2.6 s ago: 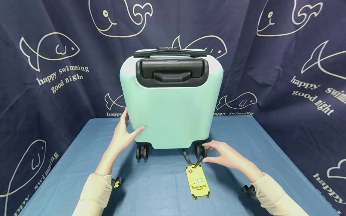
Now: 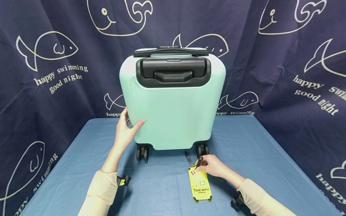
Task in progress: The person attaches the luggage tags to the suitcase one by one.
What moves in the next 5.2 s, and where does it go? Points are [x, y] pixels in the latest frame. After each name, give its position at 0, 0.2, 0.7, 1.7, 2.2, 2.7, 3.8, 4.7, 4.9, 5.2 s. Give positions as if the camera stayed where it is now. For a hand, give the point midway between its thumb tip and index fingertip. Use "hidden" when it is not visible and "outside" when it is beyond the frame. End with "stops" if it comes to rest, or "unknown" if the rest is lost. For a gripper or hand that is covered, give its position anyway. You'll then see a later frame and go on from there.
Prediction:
yellow luggage tag with black strap: [200, 184] [201, 184] [201, 184] [207, 179] [208, 174] [209, 168] [210, 152] [212, 134] [211, 129] [212, 126]
right hand: [199, 169] [200, 169] [202, 169] [207, 164] [209, 159] [211, 153] [213, 137] [216, 117] [217, 113] [218, 107]

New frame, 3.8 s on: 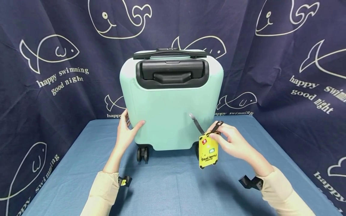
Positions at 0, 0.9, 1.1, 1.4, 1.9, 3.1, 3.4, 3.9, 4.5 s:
yellow luggage tag with black strap: [208, 151] [210, 133] [209, 128] [210, 124] [210, 118] [207, 91] [206, 87] [206, 79] [200, 72]
right hand: [212, 136] [214, 117] [215, 112] [216, 107] [217, 99] [212, 66] [209, 63] [205, 58] [198, 53]

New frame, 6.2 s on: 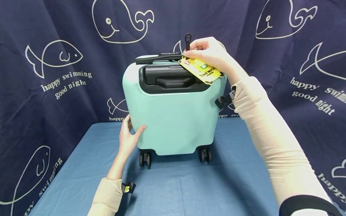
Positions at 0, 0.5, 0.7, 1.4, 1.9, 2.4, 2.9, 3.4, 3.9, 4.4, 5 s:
left hand: [141, 119] [141, 119] [141, 120] [141, 121] [138, 120] [128, 111] [123, 100] [122, 90] [122, 77] [127, 67] [132, 52]

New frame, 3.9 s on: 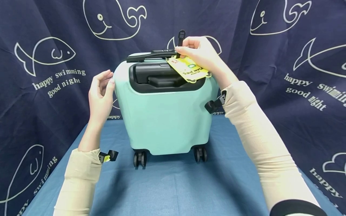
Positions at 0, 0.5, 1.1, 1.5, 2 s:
left hand: [114, 75] [117, 65] [122, 50] [133, 43] [143, 35]

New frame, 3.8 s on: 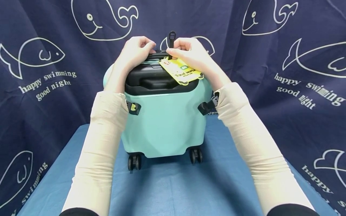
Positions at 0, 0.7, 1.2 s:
left hand: [157, 44] [162, 49] [159, 48]

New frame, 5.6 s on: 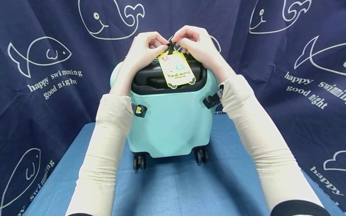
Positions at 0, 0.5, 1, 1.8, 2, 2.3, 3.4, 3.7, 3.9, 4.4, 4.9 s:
right hand: [179, 39] [176, 41] [175, 40] [174, 43] [174, 43] [174, 44] [176, 41] [175, 40] stops

